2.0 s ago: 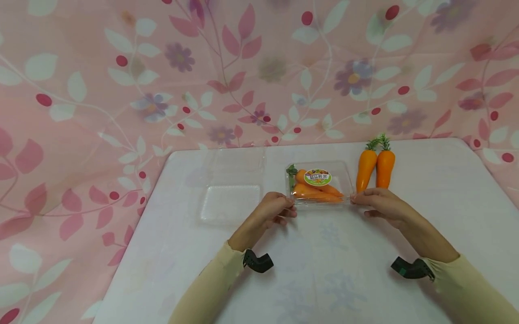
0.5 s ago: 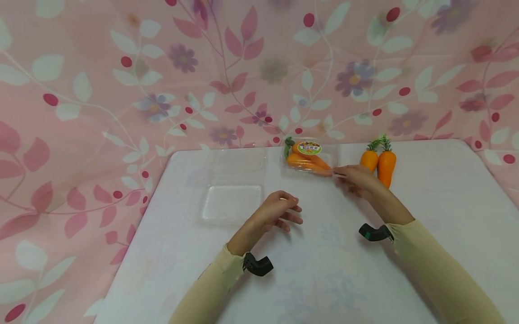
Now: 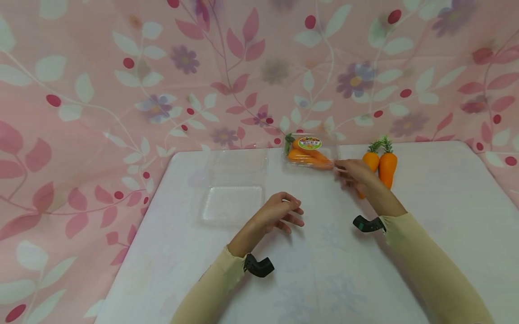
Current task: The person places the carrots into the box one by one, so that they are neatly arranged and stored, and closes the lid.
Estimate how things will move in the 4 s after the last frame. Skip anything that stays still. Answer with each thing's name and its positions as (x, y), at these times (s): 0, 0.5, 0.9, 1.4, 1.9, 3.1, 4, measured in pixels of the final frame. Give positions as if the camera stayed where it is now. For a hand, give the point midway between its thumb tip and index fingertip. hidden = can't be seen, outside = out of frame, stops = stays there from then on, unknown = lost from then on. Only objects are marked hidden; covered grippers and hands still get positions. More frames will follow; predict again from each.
left hand: (299, 205) (297, 205) (295, 203) (274, 193) (232, 185) (192, 195) (195, 196)
right hand: (333, 163) (332, 158) (342, 156) (362, 161) (370, 165) (373, 168) (391, 166)

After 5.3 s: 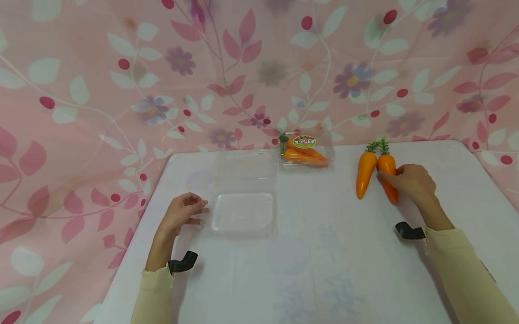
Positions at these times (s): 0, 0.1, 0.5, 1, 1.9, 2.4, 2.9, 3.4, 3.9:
orange toy carrot: (388, 175) (388, 175) (391, 176) (392, 175) (344, 176) (307, 182) (277, 187) (249, 197) (243, 211)
right hand: (389, 177) (390, 178) (393, 179) (395, 177) (341, 177) (301, 182) (272, 190) (243, 202) (237, 216)

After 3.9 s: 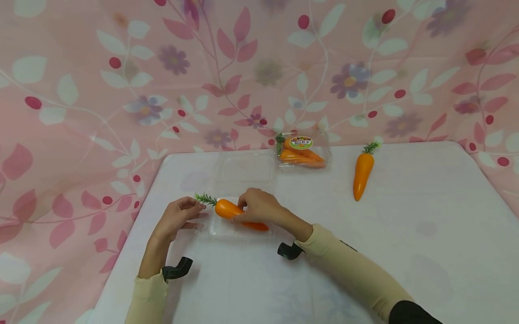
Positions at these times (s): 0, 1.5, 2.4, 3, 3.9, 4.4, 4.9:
orange toy carrot: (238, 214) (235, 226) stops
right hand: (233, 219) (253, 203) (324, 181) (350, 174) (365, 173) (363, 178) (370, 173)

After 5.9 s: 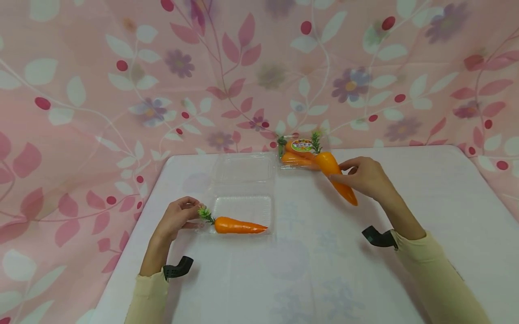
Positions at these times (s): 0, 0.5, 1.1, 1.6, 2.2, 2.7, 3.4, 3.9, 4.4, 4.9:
orange toy carrot: (335, 176) (312, 182) (285, 188) (265, 192) (245, 197) (240, 208) (241, 211) stops
left hand: (198, 206) (198, 206) (199, 206) (199, 205) (199, 205) (198, 205) (200, 206) (198, 199) (203, 182) (210, 178)
right hand: (333, 175) (307, 179) (282, 189) (261, 193) (239, 200) (233, 211) (238, 216) (253, 189) (272, 179) (275, 180)

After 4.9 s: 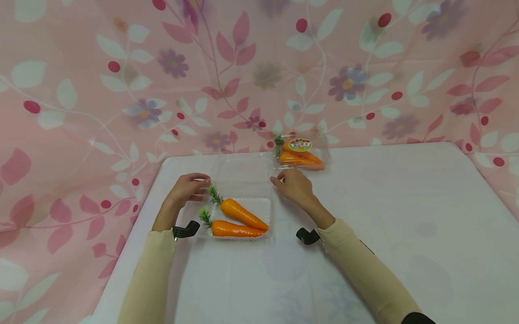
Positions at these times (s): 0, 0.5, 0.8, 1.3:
clear hinged plastic box: (241, 199) (240, 199) (239, 197) (243, 188)
right hand: (272, 181) (266, 180) (266, 176) (271, 170)

